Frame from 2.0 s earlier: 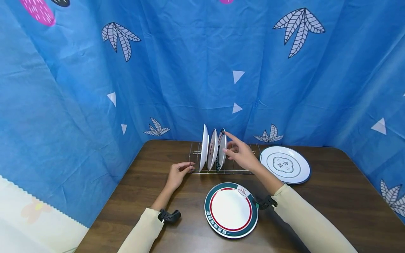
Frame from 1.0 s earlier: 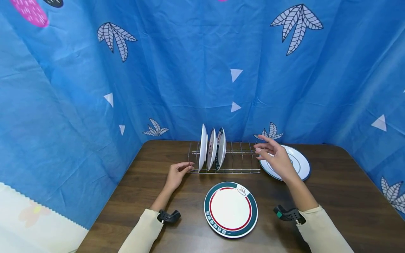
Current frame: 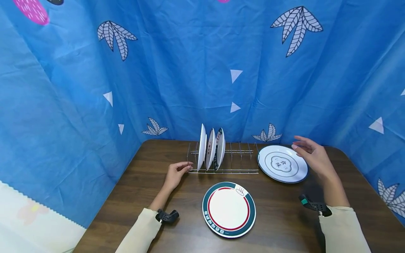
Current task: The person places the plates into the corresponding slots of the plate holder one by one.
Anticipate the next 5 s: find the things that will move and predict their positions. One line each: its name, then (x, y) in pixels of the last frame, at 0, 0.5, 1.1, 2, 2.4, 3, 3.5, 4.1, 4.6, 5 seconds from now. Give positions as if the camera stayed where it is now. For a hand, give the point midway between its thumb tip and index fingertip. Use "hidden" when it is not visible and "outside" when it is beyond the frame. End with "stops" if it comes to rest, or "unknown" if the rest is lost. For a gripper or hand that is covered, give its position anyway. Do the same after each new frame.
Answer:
white plate with thin blue rim and central emblem: (282, 164) (282, 164) (282, 164) (283, 164) (282, 164) (284, 160) (289, 157) (293, 151) (294, 147) (290, 145)
right hand: (296, 141) (301, 147) (306, 155) (301, 166) (300, 164) (302, 153) (307, 147) (313, 139) (316, 135) (313, 134)

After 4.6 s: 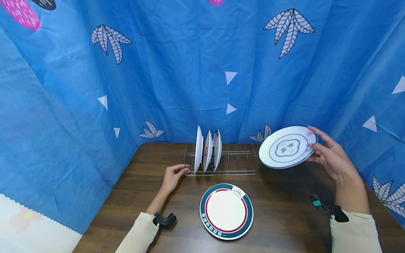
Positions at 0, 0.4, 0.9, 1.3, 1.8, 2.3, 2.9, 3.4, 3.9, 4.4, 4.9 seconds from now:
white plate with thin blue rim and central emblem: (288, 147) (283, 145) (272, 142) (265, 142) (255, 144) (245, 144) (233, 143) (229, 142) (225, 144) (224, 148) (224, 149)
right hand: (310, 135) (307, 134) (296, 132) (287, 132) (275, 134) (258, 132) (239, 129) (231, 126) (224, 128) (223, 132) (224, 133)

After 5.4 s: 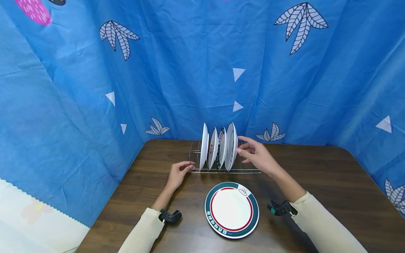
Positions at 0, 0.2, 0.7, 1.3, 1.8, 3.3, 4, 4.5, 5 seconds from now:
plate with green rim and red ring: (232, 209) (232, 209) (232, 209) (232, 209) (232, 209) (232, 211) (234, 211) (240, 207) (247, 200)
right hand: (238, 144) (239, 154) (242, 172) (246, 180) (247, 182) (244, 194) (243, 193) (248, 186) (257, 178)

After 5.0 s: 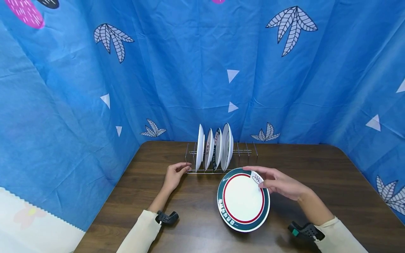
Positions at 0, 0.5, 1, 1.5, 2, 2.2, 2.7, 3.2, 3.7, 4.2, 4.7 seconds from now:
plate with green rim and red ring: (243, 200) (253, 189) (263, 175) (269, 156) (258, 144) (253, 143) (246, 143) (239, 148) (238, 149) stops
right hand: (253, 177) (264, 168) (280, 156) (287, 138) (271, 127) (264, 126) (252, 127) (242, 131) (239, 132) stops

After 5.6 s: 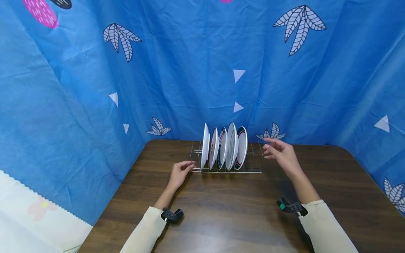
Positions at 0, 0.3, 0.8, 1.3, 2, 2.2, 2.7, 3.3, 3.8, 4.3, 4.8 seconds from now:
white plate with thin blue rim and central emblem: (232, 146) (232, 146) (233, 146) (239, 145) (240, 145) (240, 145) (241, 145) (245, 141) (243, 137) stops
plate with green rim and red ring: (241, 148) (241, 148) (243, 147) (249, 145) (251, 145) (251, 145) (252, 145) (255, 140) (253, 134) stops
metal wire plate rack: (226, 158) (226, 158) (228, 159) (231, 160) (231, 161) (231, 161) (232, 161) (230, 165) stops
left hand: (193, 165) (193, 165) (194, 167) (201, 174) (192, 161) (187, 151) (192, 154) (197, 168) (199, 175) (196, 143) (202, 145)
right hand: (265, 143) (265, 151) (265, 154) (266, 151) (268, 144) (263, 143) (255, 147) (258, 142) (262, 140) (268, 150) (258, 154)

